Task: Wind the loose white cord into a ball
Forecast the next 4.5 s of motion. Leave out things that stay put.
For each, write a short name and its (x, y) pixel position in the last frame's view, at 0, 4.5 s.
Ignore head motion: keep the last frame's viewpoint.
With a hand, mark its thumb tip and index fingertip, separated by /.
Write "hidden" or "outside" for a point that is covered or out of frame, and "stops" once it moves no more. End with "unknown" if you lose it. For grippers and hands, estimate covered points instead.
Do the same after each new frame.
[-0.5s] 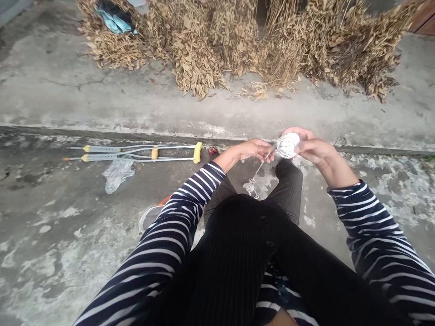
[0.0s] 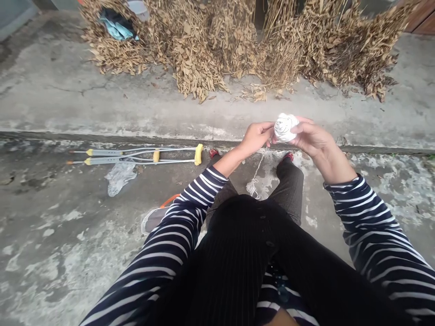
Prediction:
white cord ball with loose tail: (285, 128) (349, 52)
left hand: (277, 128)/(282, 132) (250, 170)/(252, 175)

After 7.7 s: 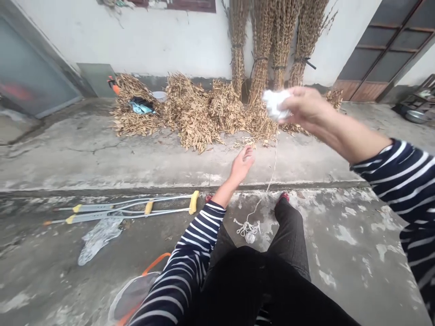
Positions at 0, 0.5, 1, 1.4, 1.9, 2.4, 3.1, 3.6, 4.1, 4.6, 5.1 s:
white cord ball with loose tail: (277, 104) (273, 124) (282, 155) (287, 153) (276, 143) (284, 175) (276, 187) (276, 182) (272, 198) (276, 198) (286, 184)
left hand: (254, 159)/(251, 149) (271, 130)/(274, 131) (269, 139)/(270, 142) (265, 161)/(263, 165) (268, 175)/(268, 176) (265, 166)/(261, 174) (259, 171)/(251, 182) (266, 182)/(264, 182) (263, 193)/(262, 199) (262, 193)/(262, 197) (251, 211)/(252, 207)
right hand: (276, 110)/(279, 99) (275, 128)/(271, 116) (288, 159)/(270, 136) (290, 160)/(276, 139) (279, 151)/(274, 136) (289, 181)/(276, 161) (280, 193)/(270, 172) (280, 186)/(274, 172) (276, 203)/(269, 189) (279, 203)/(274, 189) (288, 190)/(286, 176)

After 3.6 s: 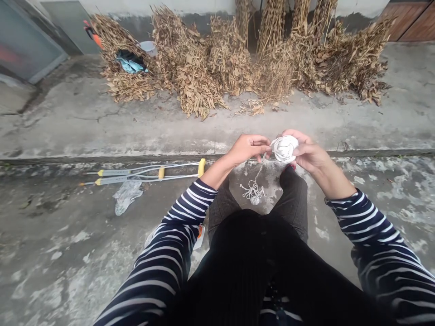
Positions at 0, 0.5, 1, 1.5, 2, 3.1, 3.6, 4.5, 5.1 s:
white cord ball with loose tail: (285, 149) (279, 167) (283, 167) (296, 152) (288, 153) (287, 149) (280, 147) (419, 13) (274, 157)
left hand: (273, 149)/(271, 149) (269, 162)/(267, 168) (267, 162)/(267, 166) (256, 179)/(257, 175) (274, 164)/(271, 170) (276, 169)/(273, 175) (273, 157)/(275, 153) (221, 128)/(222, 141) (273, 166)/(274, 163)
right hand: (290, 154)/(284, 137) (283, 172)/(276, 157) (287, 172)/(282, 157) (298, 158)/(298, 142) (289, 160)/(287, 146) (283, 160)/(287, 140) (278, 152)/(281, 136) (400, 36)/outside (272, 162)/(274, 148)

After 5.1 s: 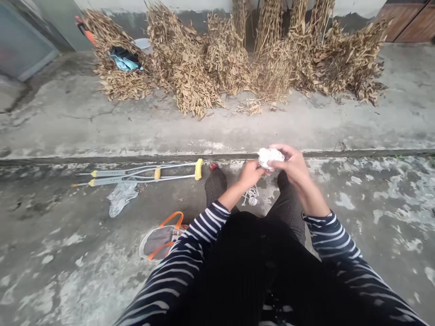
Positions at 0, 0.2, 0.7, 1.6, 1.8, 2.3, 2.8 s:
white cord ball with loose tail: (271, 158) (270, 175) (274, 173) (275, 141) (288, 139) (287, 167) (278, 172)
left hand: (270, 167)/(271, 165) (266, 182)/(265, 189) (266, 191)/(264, 186) (236, 171)/(236, 174) (228, 163)/(230, 165) (280, 162)/(283, 160) (269, 164)/(269, 168)
right hand: (269, 164)/(271, 150) (267, 180)/(268, 167) (271, 179)/(274, 164) (269, 145)/(265, 132) (283, 146)/(280, 131) (287, 173)/(288, 158) (279, 181)/(279, 166)

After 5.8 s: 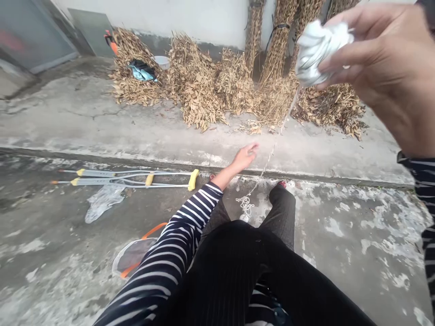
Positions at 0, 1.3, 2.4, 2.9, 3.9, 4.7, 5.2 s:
white cord ball with loose tail: (322, 53) (295, 138) (270, 166) (295, 122) (293, 145) (261, 117) (322, 87)
left hand: (257, 155)/(258, 148) (286, 135)/(286, 136) (262, 155)/(259, 161) (271, 162)/(267, 170) (265, 161)/(261, 167) (271, 66)/(284, 80) (293, 136)/(286, 145)
right hand: (309, 72)/(315, 41) (295, 146)/(289, 129) (273, 172)/(270, 158) (285, 128)/(299, 113) (294, 152)/(289, 140) unknown

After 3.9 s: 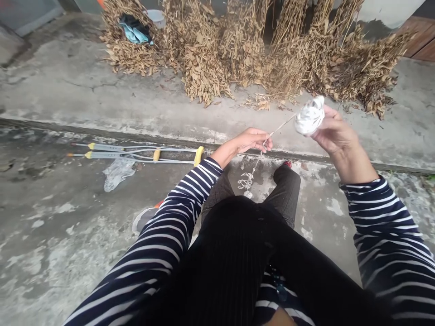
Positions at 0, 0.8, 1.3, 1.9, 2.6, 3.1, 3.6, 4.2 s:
white cord ball with loose tail: (309, 117) (274, 82) (364, 33) (295, 146) (287, 148) (295, 151) (305, 132) (324, 78)
left hand: (275, 136)/(270, 144) outside/(310, 23) (312, 105)/(301, 116) (285, 140)/(278, 147) (283, 145)/(278, 151) (282, 148)/(277, 154) (278, 142)/(274, 149) (274, 141)/(271, 147)

